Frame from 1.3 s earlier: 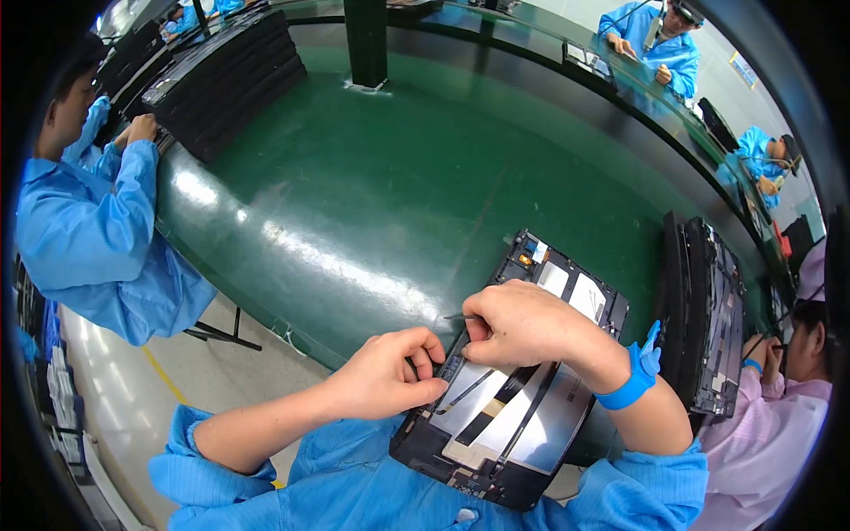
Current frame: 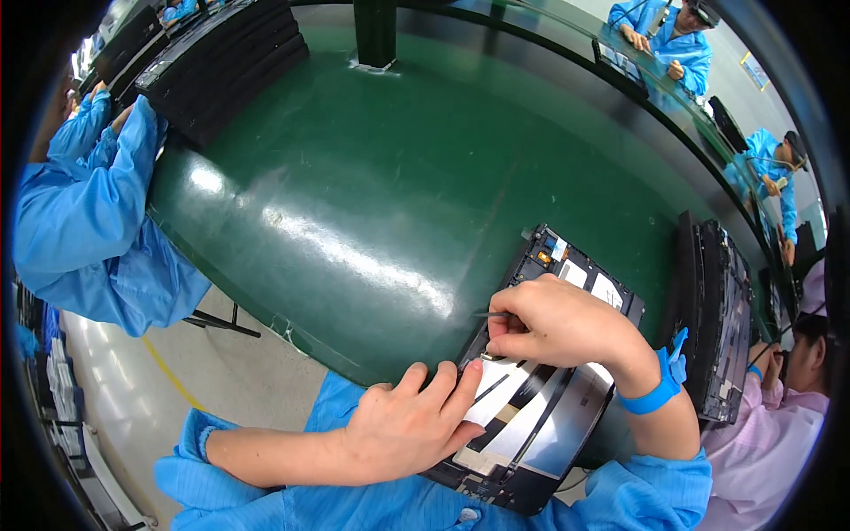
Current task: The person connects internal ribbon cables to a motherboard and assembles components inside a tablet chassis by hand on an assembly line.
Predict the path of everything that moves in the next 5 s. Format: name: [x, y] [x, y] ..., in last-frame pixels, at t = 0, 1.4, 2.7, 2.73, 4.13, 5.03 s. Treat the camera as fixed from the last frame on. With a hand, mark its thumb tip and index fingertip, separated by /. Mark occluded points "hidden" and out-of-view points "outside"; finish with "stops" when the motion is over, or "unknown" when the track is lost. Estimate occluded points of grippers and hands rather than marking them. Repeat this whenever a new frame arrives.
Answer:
left hand: [466, 427]/[472, 369] [472, 427]/[477, 362] [512, 296]/[503, 276] stops
right hand: [498, 348]/[509, 339] [530, 286]/[538, 279] [540, 325]/[540, 298] [532, 333]/[535, 303] [508, 343]/[527, 336] [505, 337]/[527, 326]

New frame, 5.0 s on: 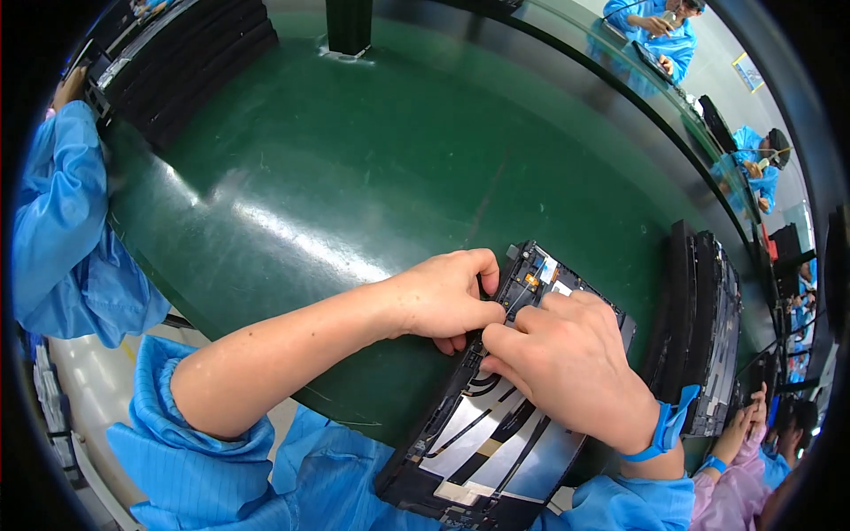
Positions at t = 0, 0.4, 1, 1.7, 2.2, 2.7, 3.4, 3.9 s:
open black tablet chassis: [514, 388] [515, 392] [523, 389] [516, 387] [525, 390] [520, 391] [510, 285] [552, 73]
open black tablet chassis: [717, 335] [717, 335] [717, 335] [717, 335] [717, 335] [717, 335] [717, 335] [683, 348]
left hand: [500, 320]/[485, 298] [503, 318]/[487, 298] [501, 317]/[486, 298] [477, 348]/[493, 316] [482, 349]/[494, 315] [466, 351]/[493, 318] [412, 404]/[422, 316] [512, 105]/[500, 53]
right hand: [491, 364]/[516, 355] [524, 318]/[537, 305] [520, 293]/[528, 275] [510, 297]/[531, 287] [514, 310]/[520, 297] [512, 309]/[521, 299] [558, 386]/[563, 352] [711, 396]/[718, 396]

